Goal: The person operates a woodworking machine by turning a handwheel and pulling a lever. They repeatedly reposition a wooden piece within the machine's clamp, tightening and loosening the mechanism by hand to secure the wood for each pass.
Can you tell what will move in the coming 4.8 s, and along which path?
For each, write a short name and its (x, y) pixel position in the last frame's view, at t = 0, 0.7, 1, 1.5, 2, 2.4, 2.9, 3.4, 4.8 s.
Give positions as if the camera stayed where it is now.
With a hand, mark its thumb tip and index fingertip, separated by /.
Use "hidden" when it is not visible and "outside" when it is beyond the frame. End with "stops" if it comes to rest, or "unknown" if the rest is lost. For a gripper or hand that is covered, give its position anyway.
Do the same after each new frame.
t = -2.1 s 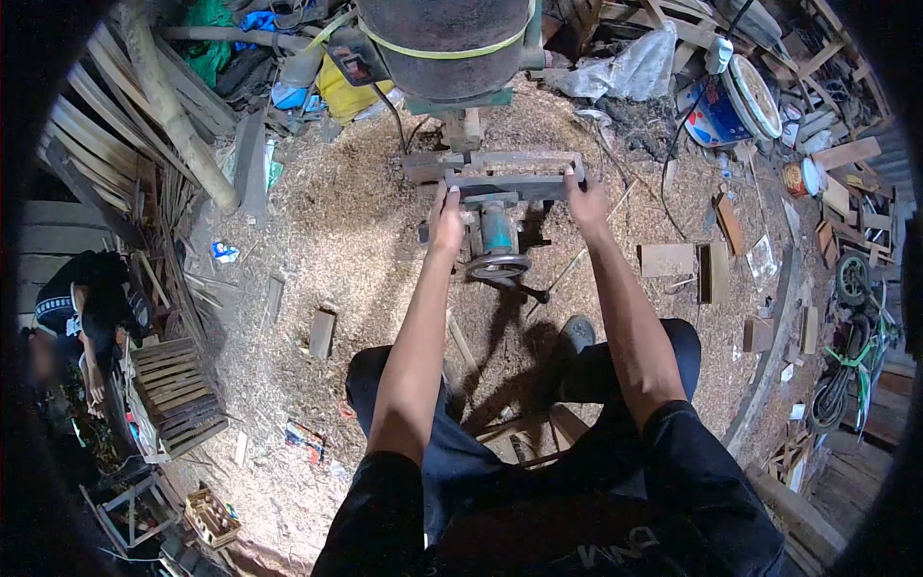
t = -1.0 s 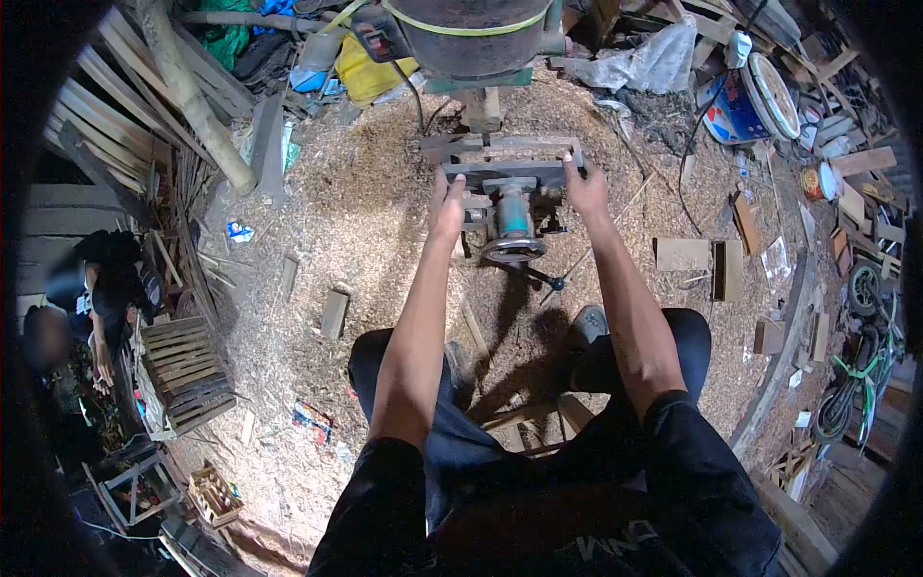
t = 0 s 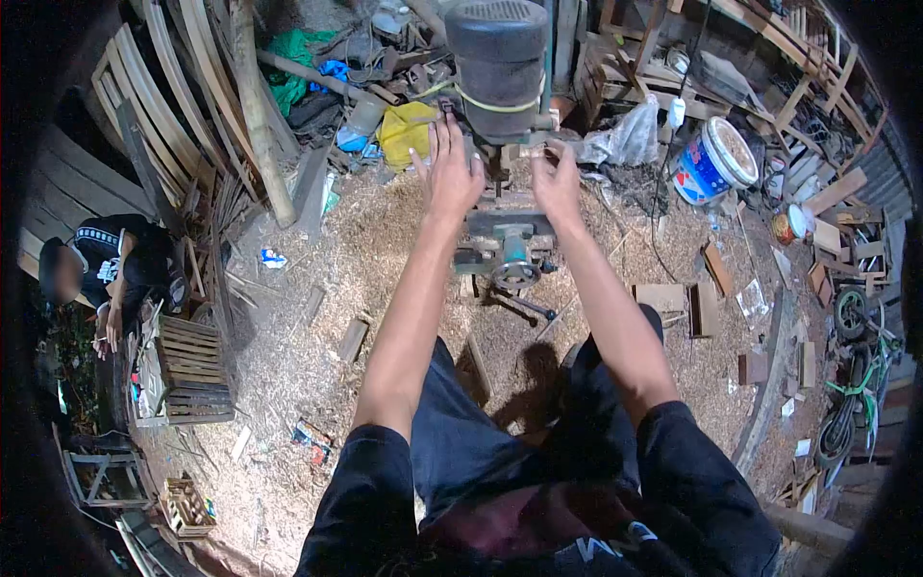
left hand: (474, 160)/(446, 118) (508, 277)/(491, 271) (500, 262)/(489, 253) (511, 267)/(497, 248) (508, 270)/(497, 258) (501, 261)/(495, 249) (512, 249)/(499, 249) (502, 253)/(493, 247) (487, 254)/(489, 247)
right hand: (537, 159)/(550, 146) (546, 251)/(533, 270) (564, 241)/(544, 255) (546, 250)/(531, 262) (539, 245)/(521, 260) (540, 255)/(531, 265) (539, 267)/(522, 273) (533, 256)/(520, 261) (525, 256)/(528, 269)

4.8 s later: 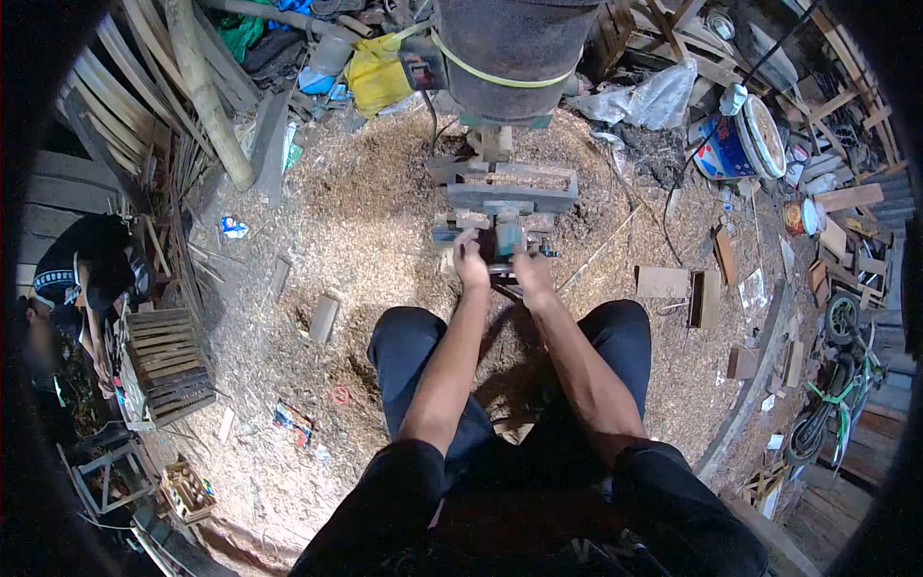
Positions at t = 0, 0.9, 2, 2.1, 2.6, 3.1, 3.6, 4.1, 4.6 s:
metal handwheel: (502, 268) (522, 270) (512, 269) (508, 268) (519, 272) (522, 270) (514, 272) (511, 281) (511, 281)
left hand: (474, 240)/(476, 230) (515, 244)/(501, 238) (489, 250)/(487, 234) (483, 251)/(484, 234) (498, 248)/(493, 232) (504, 244)/(493, 232) (489, 248)/(489, 240) (449, 149)/(407, 82) (478, 67)/outside
right hand: (521, 243)/(523, 254) (536, 249)/(515, 254) (529, 255)/(516, 259) (530, 254)/(519, 261) (532, 255)/(515, 256) (527, 257)/(516, 260) (531, 252)/(523, 259) (552, 162)/(560, 154) (612, 38)/(612, 40)

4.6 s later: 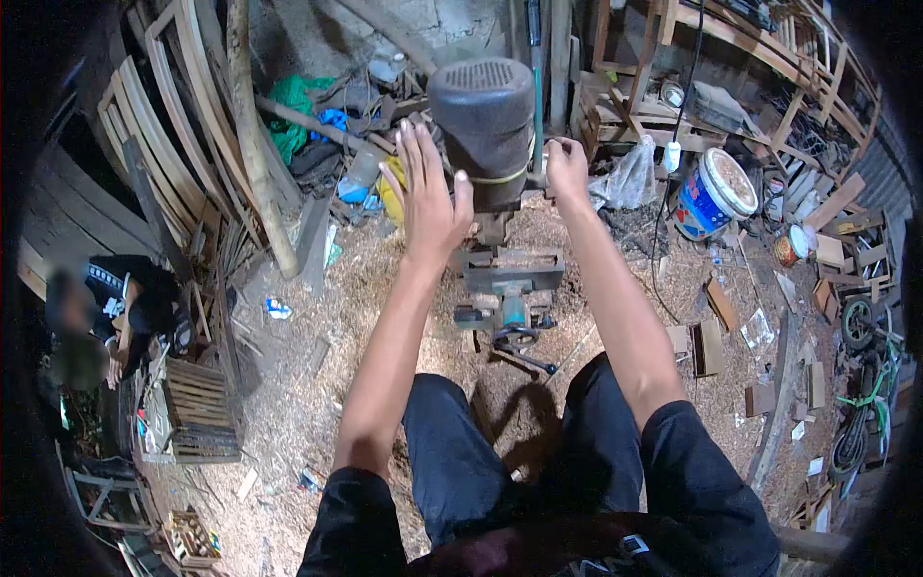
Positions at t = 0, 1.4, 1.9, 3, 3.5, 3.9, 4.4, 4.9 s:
teal lever with black grip: (537, 84) (563, 182) (572, 221) (549, 250) (557, 226) (555, 147) (556, 258) (551, 255)
gray machine motor head: (483, 127) (502, 172) (488, 187) (482, 177) (478, 176) (479, 159) (487, 184) (480, 171)
left hand: (463, 174)/(425, 128) (509, 189)/(478, 150) (479, 296)/(473, 289) (513, 367)/(505, 342) (510, 360)/(497, 330) (516, 356)/(499, 323) (523, 361)/(503, 325) (508, 331)/(504, 325)
right hand: (552, 141)/(556, 142) (589, 124)/(568, 157) (582, 203)/(565, 240) (555, 301)/(566, 292) (552, 221)/(555, 232) (574, 63)/(554, 96) (567, 267)/(561, 300) (554, 297)/(560, 291)

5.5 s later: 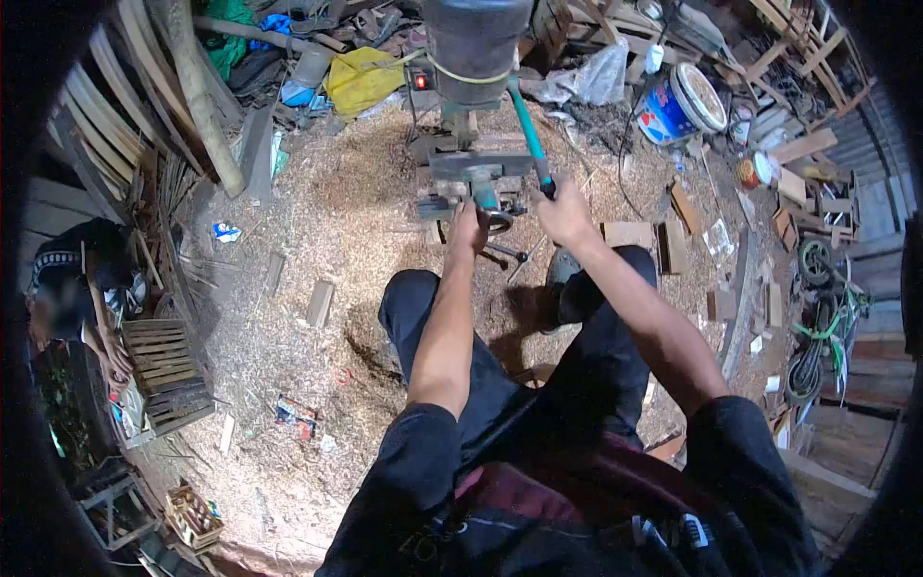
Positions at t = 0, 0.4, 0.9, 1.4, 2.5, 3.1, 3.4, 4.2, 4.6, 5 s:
teal lever with black grip: (531, 138) (520, 153) (518, 153) (538, 110) (524, 21) (524, 21) (524, 21) (544, 23) (560, 25) (579, 75)
gray machine motor head: (475, 43) (472, 42) (472, 37) (487, 24) (477, 28) (477, 28) (477, 28) (477, 28) (482, 9) (477, 18)
left hand: (485, 211)/(477, 206) (485, 216)/(477, 210) (484, 219)/(478, 209) (473, 216)/(463, 188) (474, 223)/(468, 208) (478, 221)/(473, 213) (450, 140)/(443, 130) unknown
right hand: (536, 195)/(546, 189) (521, 217)/(535, 204) (517, 222)/(528, 205) (550, 152)/(546, 153) (511, 255)/(522, 259) (512, 256)/(523, 260) (555, 137)/(555, 138) unknown

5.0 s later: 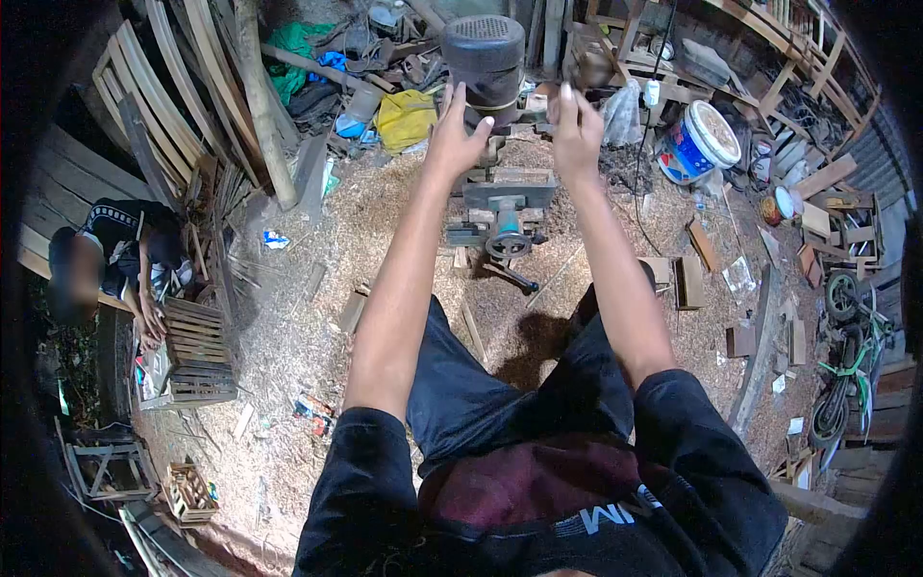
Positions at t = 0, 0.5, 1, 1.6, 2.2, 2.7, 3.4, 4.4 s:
teal lever with black grip: (555, 105) (534, 101) (536, 129) (535, 143) (541, 168) (535, 196) (543, 89) (525, 81)
gray machine motor head: (483, 66) (486, 71) (493, 75) (508, 84) (511, 92) (524, 108) (482, 69) (485, 61)
left hand: (488, 119)/(457, 85) (486, 219)/(480, 208) (505, 237)/(503, 230) (502, 239)/(504, 232) (503, 239)/(502, 235) (501, 234)/(501, 225) (496, 258)/(493, 245) (511, 239)/(500, 228)
right hand: (567, 94)/(555, 119) (520, 104)/(534, 108) (543, 149)/(550, 162) (539, 177)/(552, 186) (543, 212)/(554, 211) (523, 247)/(534, 230) (554, 64)/(546, 82) (529, 286)/(539, 282)

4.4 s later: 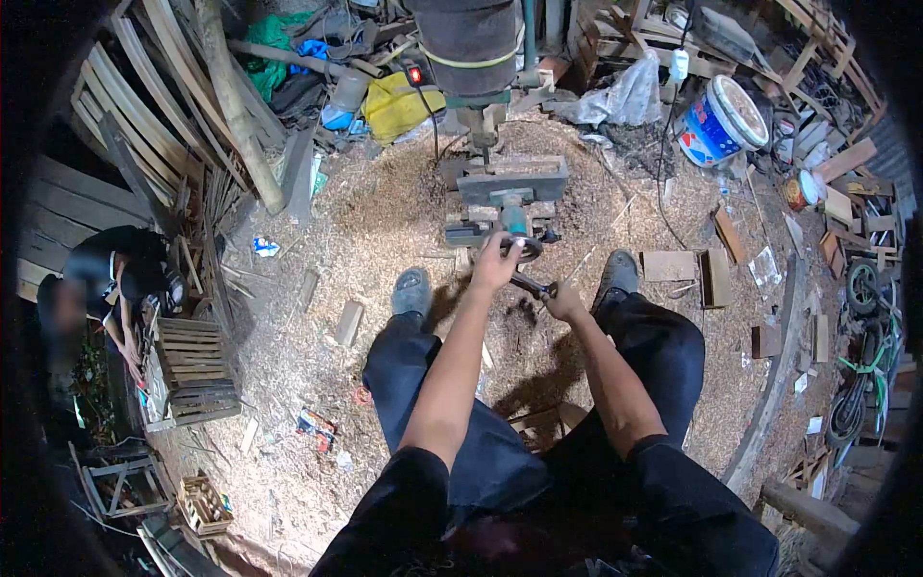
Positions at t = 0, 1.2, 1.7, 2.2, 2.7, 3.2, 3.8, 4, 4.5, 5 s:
teal lever with black grip: (529, 35) (529, 35) (529, 35) (529, 35) outside outside (580, 65) (587, 134) (573, 126) (514, 96)
gray machine motor head: (467, 42) (467, 42) (467, 42) (467, 42) (467, 42) (467, 25) (470, 30) (471, 40) (473, 42) (490, 44)
left hand: (517, 247)/(504, 234) (520, 245)/(512, 239) (474, 200)/(470, 189) outside outside (484, 40)/outside (486, 91)/(443, 47) (484, 156)/(453, 117) (470, 213)/(461, 194) (508, 249)/(500, 231)
right hand: (541, 296)/(552, 290) (533, 283)/(540, 298) (575, 182)/(571, 194) (554, 7)/(543, 29) outside outside (588, 35)/(567, 67) (589, 107)/(566, 123) (573, 89)/(567, 135) (559, 139)/(571, 144)

